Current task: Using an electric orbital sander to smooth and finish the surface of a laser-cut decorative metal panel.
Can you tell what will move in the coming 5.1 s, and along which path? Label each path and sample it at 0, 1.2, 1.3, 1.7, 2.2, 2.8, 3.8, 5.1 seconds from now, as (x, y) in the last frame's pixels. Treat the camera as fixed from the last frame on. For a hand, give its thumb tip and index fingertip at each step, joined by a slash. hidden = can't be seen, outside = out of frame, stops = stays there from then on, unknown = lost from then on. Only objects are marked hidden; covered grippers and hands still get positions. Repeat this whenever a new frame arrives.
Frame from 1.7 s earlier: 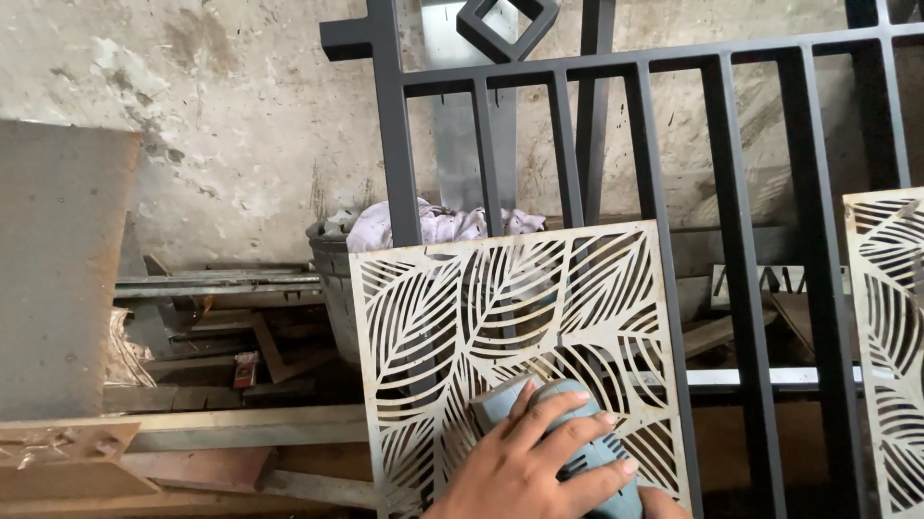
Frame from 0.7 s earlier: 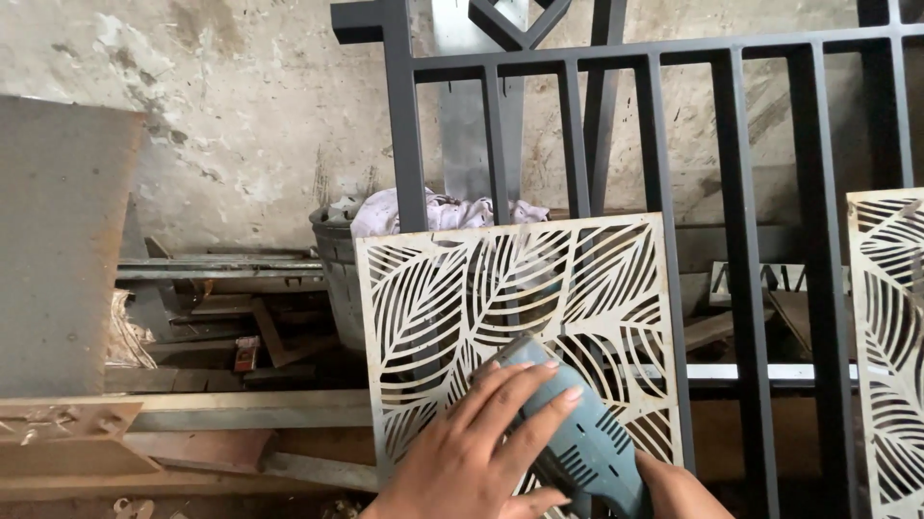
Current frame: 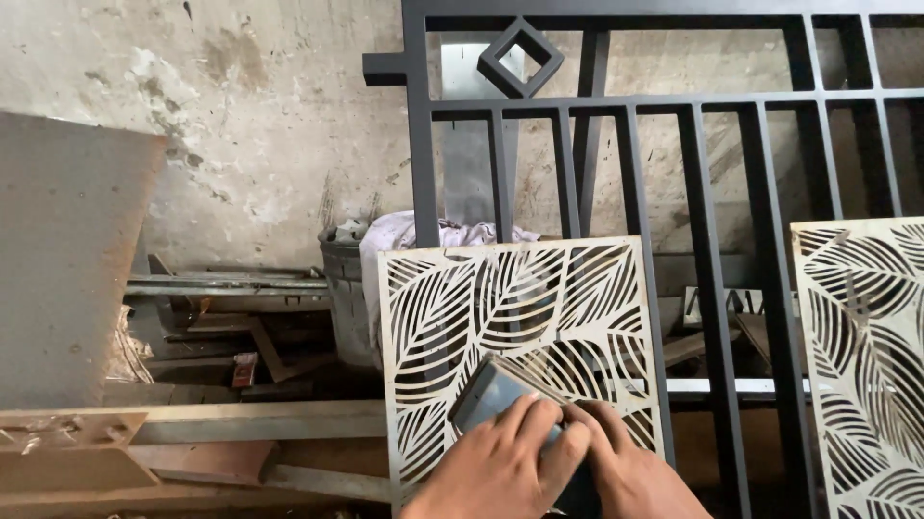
blue-grey electric orbital sander: (523, 421) (537, 238) (533, 242) (553, 237) (643, 213) (670, 223) (613, 231) (583, 190)
laser-cut leaf-pattern metal panel: (520, 386) (514, 366) (509, 365) (502, 359) (509, 365) (529, 364) stops
left hand: (577, 455)/(575, 434) (388, 314)/(391, 329) (386, 316)/(389, 333) (376, 284)/(389, 297) (341, 288)/(374, 308) (369, 271)/(398, 302) (369, 279)/(389, 322) (374, 275)/(398, 305)
right hand: (569, 486)/(565, 406) (521, 263)/(567, 216) (517, 264)/(564, 218) (536, 262)/(588, 214) (620, 255)/(698, 184) (643, 263)/(728, 193) (591, 261)/(660, 202) (572, 233)/(613, 155)

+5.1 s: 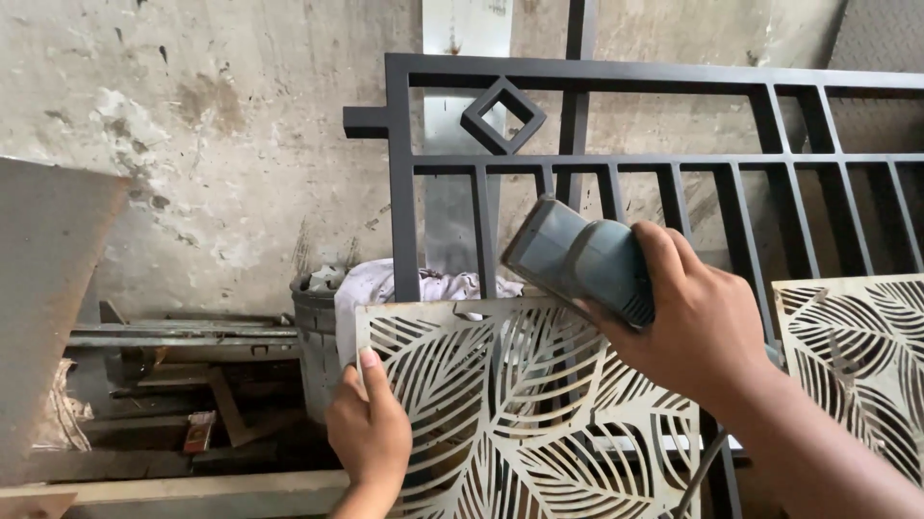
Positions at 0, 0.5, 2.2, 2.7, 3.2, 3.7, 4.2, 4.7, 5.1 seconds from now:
blue-grey electric orbital sander: (598, 268) (598, 295) (612, 280) (556, 287) (522, 292) (523, 293) (533, 296) (551, 295) (542, 299)
laser-cut leaf-pattern metal panel: (528, 450) (503, 442) (512, 432) (512, 432) (512, 432) (506, 438) stops
right hand: (586, 314)/(630, 233) (585, 327)/(635, 262) (620, 321)/(648, 254) (563, 324)/(555, 255) (528, 330)/(518, 263) (524, 329)/(529, 268) (532, 329)/(545, 264) (547, 328)/(569, 256) (538, 334)/(562, 266)

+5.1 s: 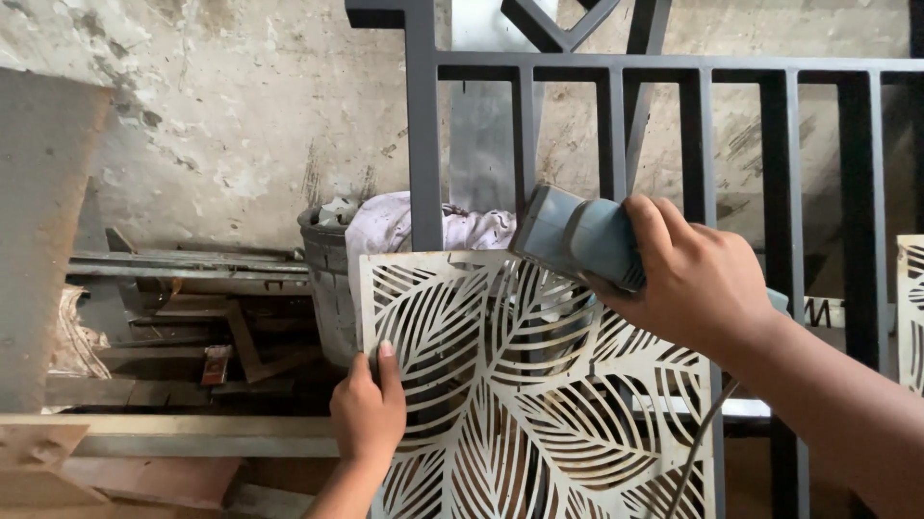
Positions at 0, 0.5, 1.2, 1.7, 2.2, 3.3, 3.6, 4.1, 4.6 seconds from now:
blue-grey electric orbital sander: (598, 242) (509, 233) (527, 234) (556, 235) (534, 243) (443, 241) (424, 238) (386, 247) (373, 244)
right hand: (588, 287)/(630, 199) (506, 285)/(524, 196) (517, 276)/(557, 188) (545, 278)/(590, 196) (526, 284)/(561, 204) (442, 283)/(464, 202) (417, 280)/(444, 198) (382, 291)/(399, 202) (372, 291)/(391, 207)

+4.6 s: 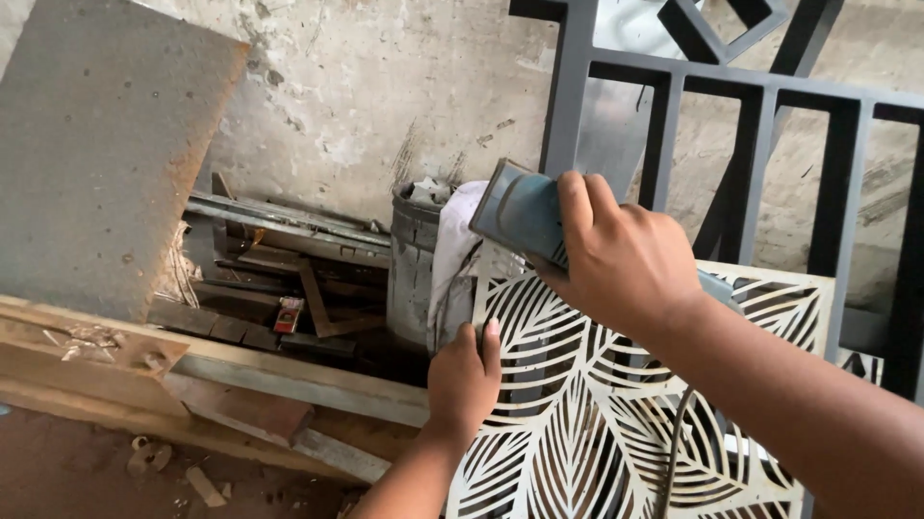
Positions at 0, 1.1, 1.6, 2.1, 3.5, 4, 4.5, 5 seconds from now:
blue-grey electric orbital sander: (540, 219) (643, 261) (743, 372) outside outside outside outside outside
laser-cut leaf-pattern metal panel: (635, 409) (638, 409) (642, 408) (680, 422) (916, 506) (905, 504) (912, 504) (905, 499)
left hand: (494, 328)/(484, 354) (488, 345)/(481, 369) (494, 290)/(493, 306) (503, 270)/(519, 318) (645, 274)/(654, 343) (668, 283)/(676, 325) (700, 291)/(693, 316) (703, 296)/(705, 317)
right hand: (527, 265)/(568, 187) (627, 311)/(688, 229) (729, 413)/(795, 346) outside outside outside outside outside

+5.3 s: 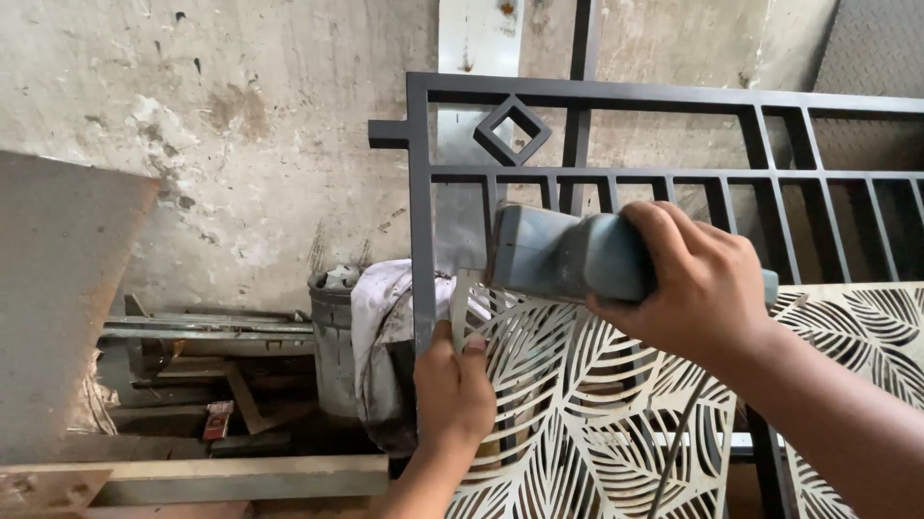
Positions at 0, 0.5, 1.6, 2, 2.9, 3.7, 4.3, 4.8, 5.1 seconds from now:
blue-grey electric orbital sander: (595, 257) (565, 253) (638, 302) (592, 311) (602, 321) (533, 339) (426, 348) (417, 380) (420, 371)
laser-cut leaf-pattern metal panel: (592, 427) (595, 431) (548, 401) (527, 398) (526, 412) (516, 420) (510, 427) (525, 428) (527, 431)
left hand: (473, 337)/(482, 347) (478, 337)/(481, 339) (432, 337)/(431, 362) (406, 330)/(411, 357) (407, 318)/(398, 367) outside/(486, 507) outside/(479, 518) outside outside
right hand: (589, 287)/(626, 218) (550, 288)/(591, 209) (641, 308)/(681, 275) (591, 320)/(626, 285) (594, 335)/(633, 304) (525, 359)/(555, 329) (420, 377)/(429, 330) (404, 414)/(400, 362) (413, 406)/(412, 352)

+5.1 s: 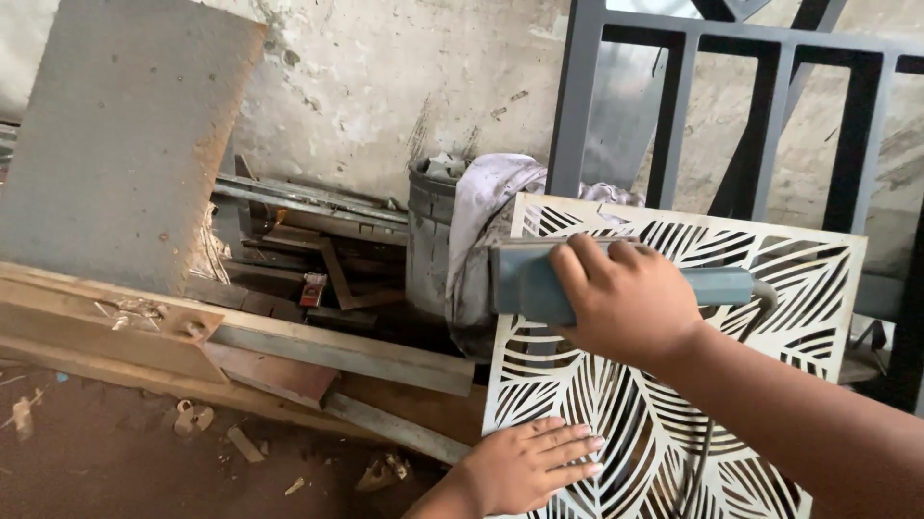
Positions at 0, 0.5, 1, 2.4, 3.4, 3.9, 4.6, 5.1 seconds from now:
blue-grey electric orbital sander: (563, 283) (563, 277) (565, 261) (558, 217) (573, 230) (542, 208) (534, 210) (537, 232)
laser-cut leaf-pattern metal panel: (664, 378) (659, 380) (659, 380) (651, 364) stops
left hand: (558, 492)/(597, 462) (558, 494)/(597, 464) (556, 494)/(596, 464) (545, 471)/(589, 459) (545, 455)/(584, 430) (509, 410)/(490, 341) (504, 412)/(451, 433) (501, 411)/(452, 428)
right hand: (545, 323)/(559, 256) (539, 316)/(555, 251) (547, 298)/(560, 231) (527, 256)/(561, 189) (550, 266)/(579, 191) (515, 242)/(551, 174) (508, 249)/(545, 184) (512, 266)/(541, 196)

